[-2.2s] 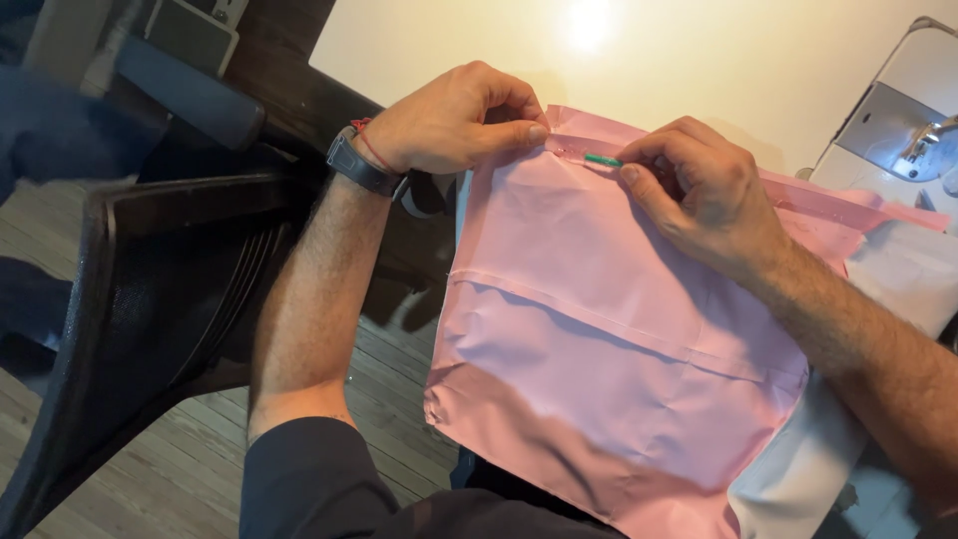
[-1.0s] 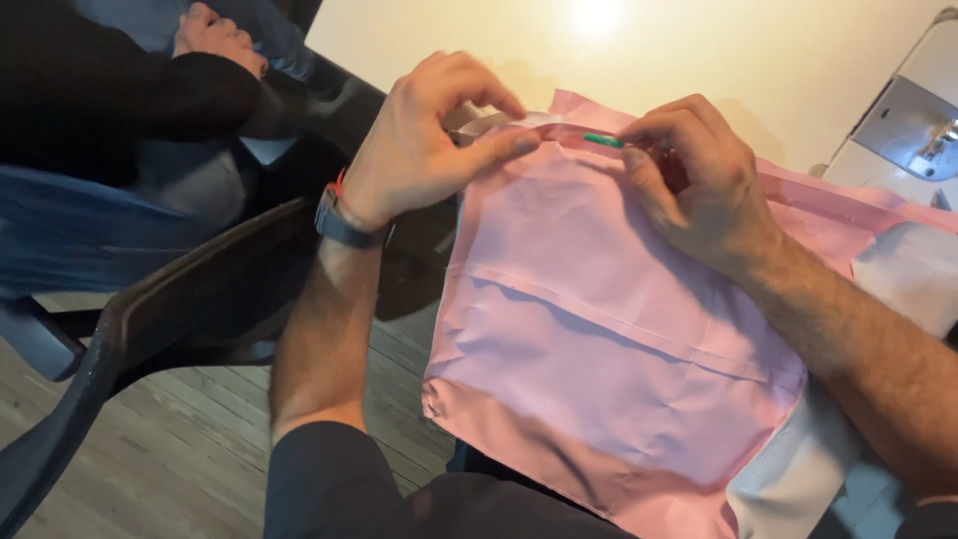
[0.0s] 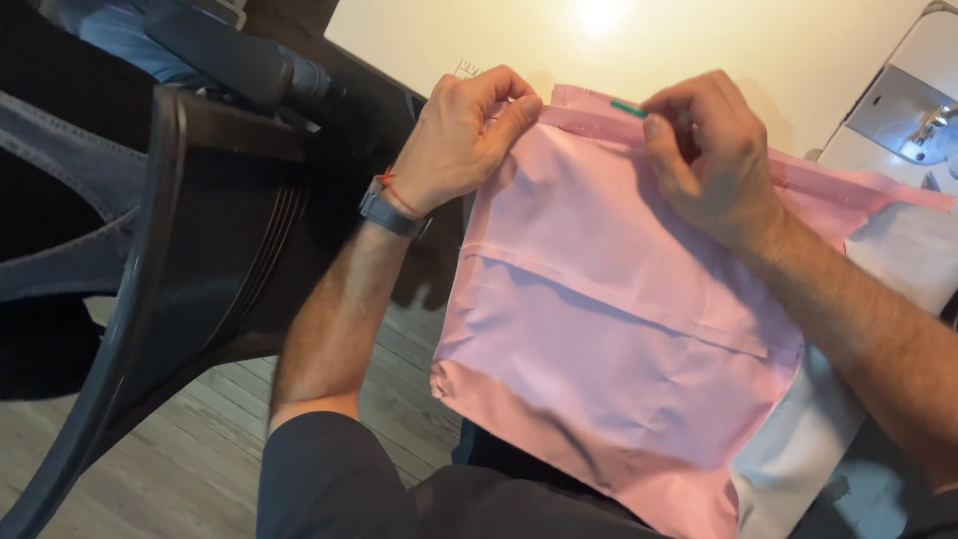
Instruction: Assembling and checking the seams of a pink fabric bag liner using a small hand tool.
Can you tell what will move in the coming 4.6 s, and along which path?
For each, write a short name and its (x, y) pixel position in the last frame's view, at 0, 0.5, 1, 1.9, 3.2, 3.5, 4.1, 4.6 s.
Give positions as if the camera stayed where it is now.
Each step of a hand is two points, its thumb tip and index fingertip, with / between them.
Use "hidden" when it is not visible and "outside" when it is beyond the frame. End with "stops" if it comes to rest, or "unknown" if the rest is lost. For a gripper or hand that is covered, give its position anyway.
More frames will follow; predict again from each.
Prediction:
green-handled seam ripper: (632, 109) (607, 120) (597, 136) (575, 136) (552, 133) (552, 134) (547, 131) (534, 125)
left hand: (536, 101)/(527, 112) (538, 101)/(532, 110) (533, 99)/(523, 113) (531, 101)/(521, 116) (492, 113)/(504, 88) (502, 148)/(510, 91) (517, 150)/(514, 88) (519, 155)/(518, 102)
right hand: (652, 119)/(657, 113) (630, 127)/(633, 126) (618, 148)/(620, 136) (590, 155)/(597, 135) (563, 150)/(568, 133) (565, 148)/(567, 132) (569, 142)/(566, 126) (558, 129)/(551, 117)

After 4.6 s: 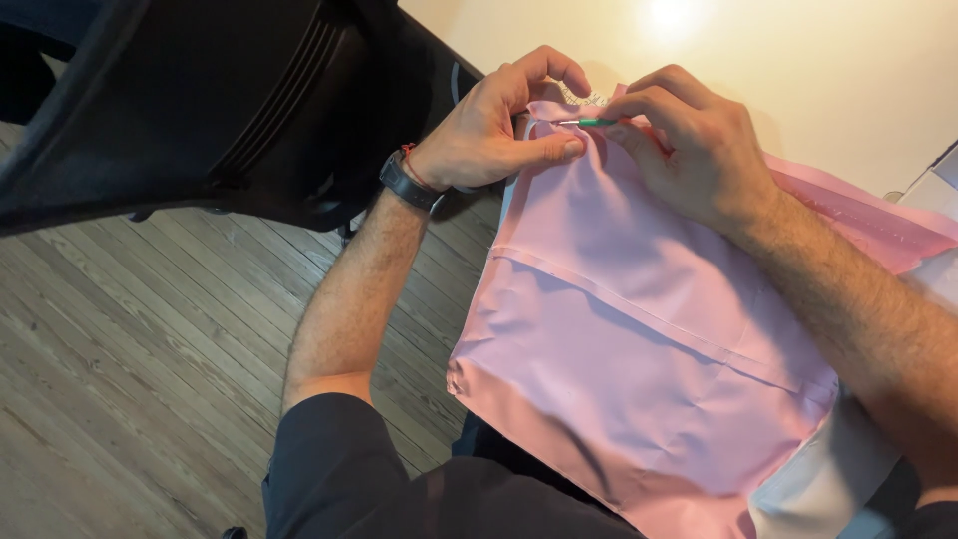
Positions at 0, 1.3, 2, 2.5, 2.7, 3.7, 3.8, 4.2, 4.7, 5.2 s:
pink and white fabric bag liner: (666, 323) (686, 323) (675, 321) (671, 323) stops
green-handled seam ripper: (596, 123) (567, 192) (596, 114) (590, 119) (590, 120) (577, 119) (577, 119) (575, 118) (565, 160) (544, 215)
left hand: (578, 153)/(585, 97) (545, 94)/(543, 79) (548, 79)/(530, 70) (546, 78)/(533, 66) (544, 81)/(531, 67) (542, 79)/(530, 69) (544, 79)/(532, 69) (547, 77)/(541, 64) (557, 75)/(548, 59) (558, 82)/(543, 73)
right hand: (620, 130)/(615, 117) (588, 197)/(567, 163) (612, 128)/(620, 111) (612, 133)/(618, 119) (613, 132)/(617, 120) (616, 145)/(589, 107) (616, 138)/(581, 101) (603, 130)/(596, 116) (602, 149)/(588, 137) (570, 213)/(557, 174)

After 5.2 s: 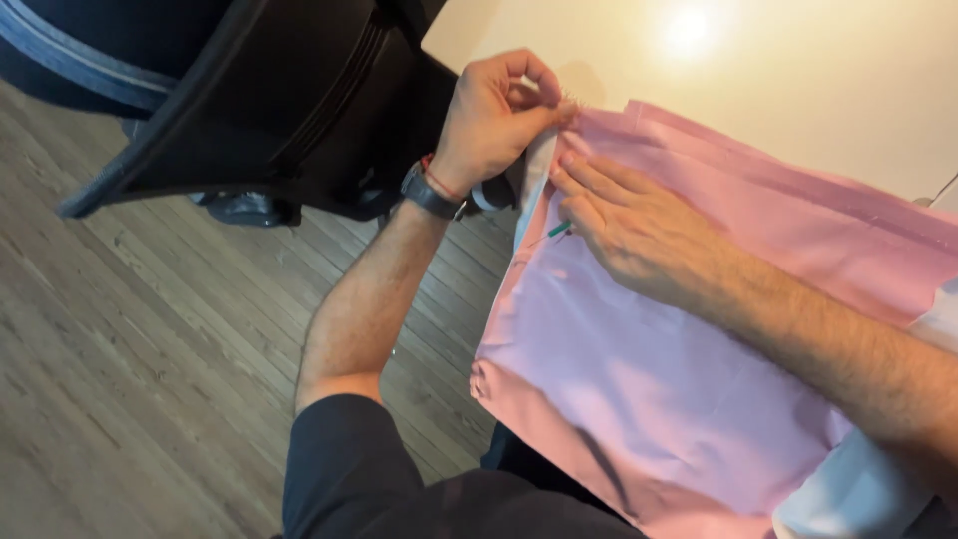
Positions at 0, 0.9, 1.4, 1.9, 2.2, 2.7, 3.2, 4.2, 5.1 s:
green-handled seam ripper: (560, 229) (585, 108) (593, 104) (596, 130) (597, 134) stops
left hand: (570, 105)/(557, 98) (555, 121)/(543, 122) (564, 138)/(558, 94) (555, 155)/(549, 113) (552, 156)/(544, 113) stops
right hand: (585, 226)/(571, 190) (605, 118)/(612, 100) (615, 106)/(621, 98) (619, 139)/(621, 130) stops

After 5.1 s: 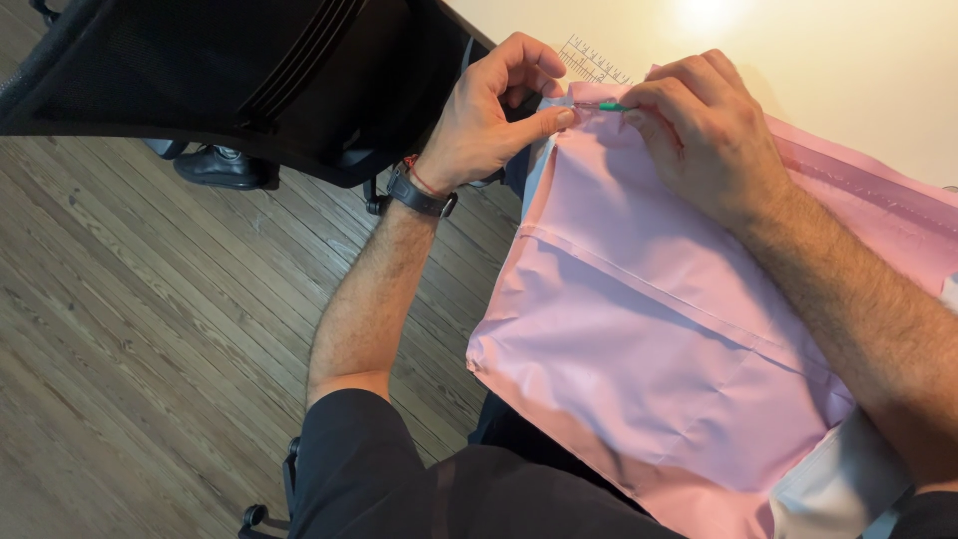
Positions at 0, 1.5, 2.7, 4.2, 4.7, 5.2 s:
right hand: (633, 116)/(639, 106) (624, 104)/(612, 95) (639, 106)/(626, 105) (634, 109)/(623, 102) (634, 109)/(613, 104) (627, 107)/(610, 101)

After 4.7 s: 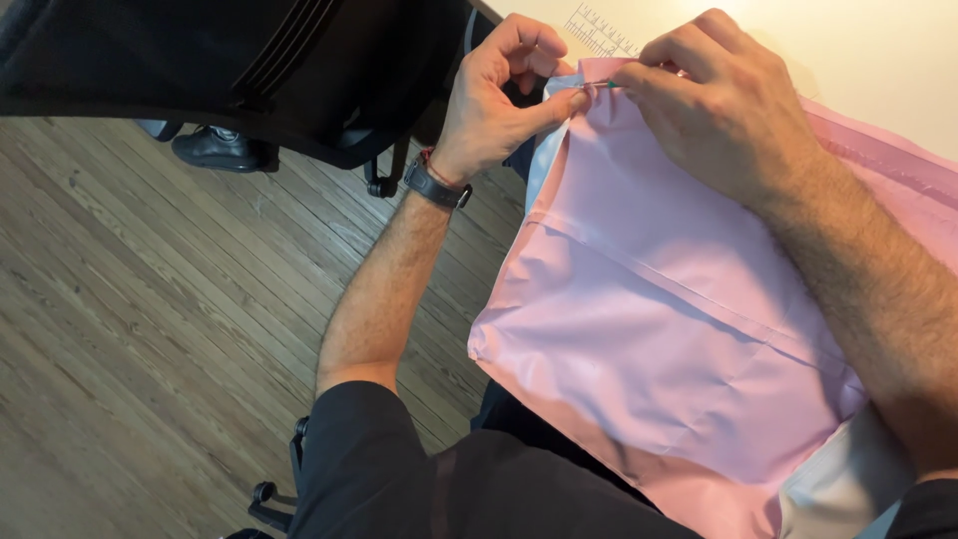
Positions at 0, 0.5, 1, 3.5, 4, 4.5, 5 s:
pink and white fabric bag liner: (700, 302) (701, 303) (700, 303) (692, 260) (676, 268) (715, 391) outside
green-handled seam ripper: (612, 84) (607, 84) (614, 85) hidden outside outside outside
left hand: (576, 102)/(560, 56) (577, 104)/(560, 58) (580, 106)/(562, 61) (498, 183)/(487, 169) outside outside outside

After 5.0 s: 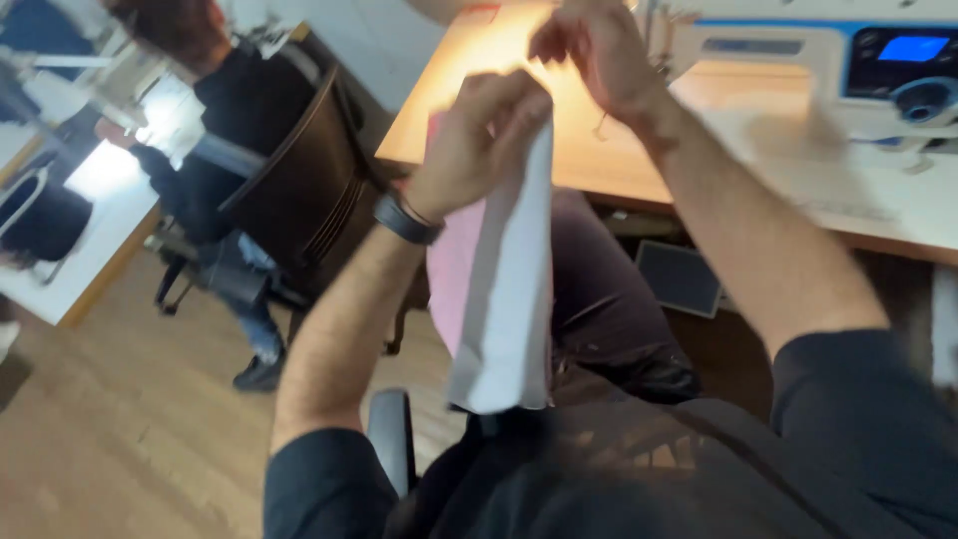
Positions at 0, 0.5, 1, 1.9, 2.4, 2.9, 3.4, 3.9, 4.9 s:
pink and white fabric bag liner: (491, 255) (344, 332) (391, 312) (553, 292) (570, 290) (536, 253) (518, 303) (489, 333) (471, 334)
green-handled seam ripper: (562, 94) (443, 116) (662, 74) hidden hidden hidden (621, 88) (714, 130) (520, 224)
left hand: (535, 105)/(527, 106) outside/(85, 250) (41, 302)/(113, 332) (597, 117)/(577, 51) (564, 105)/(541, 95) (430, 123)/(493, 72) (446, 235)/(411, 225) (500, 328)/(456, 297) (463, 346)/(467, 303)
right hand: (565, 27)/(550, 59) (428, 177)/(467, 141) (613, 151)/(691, 103) unknown

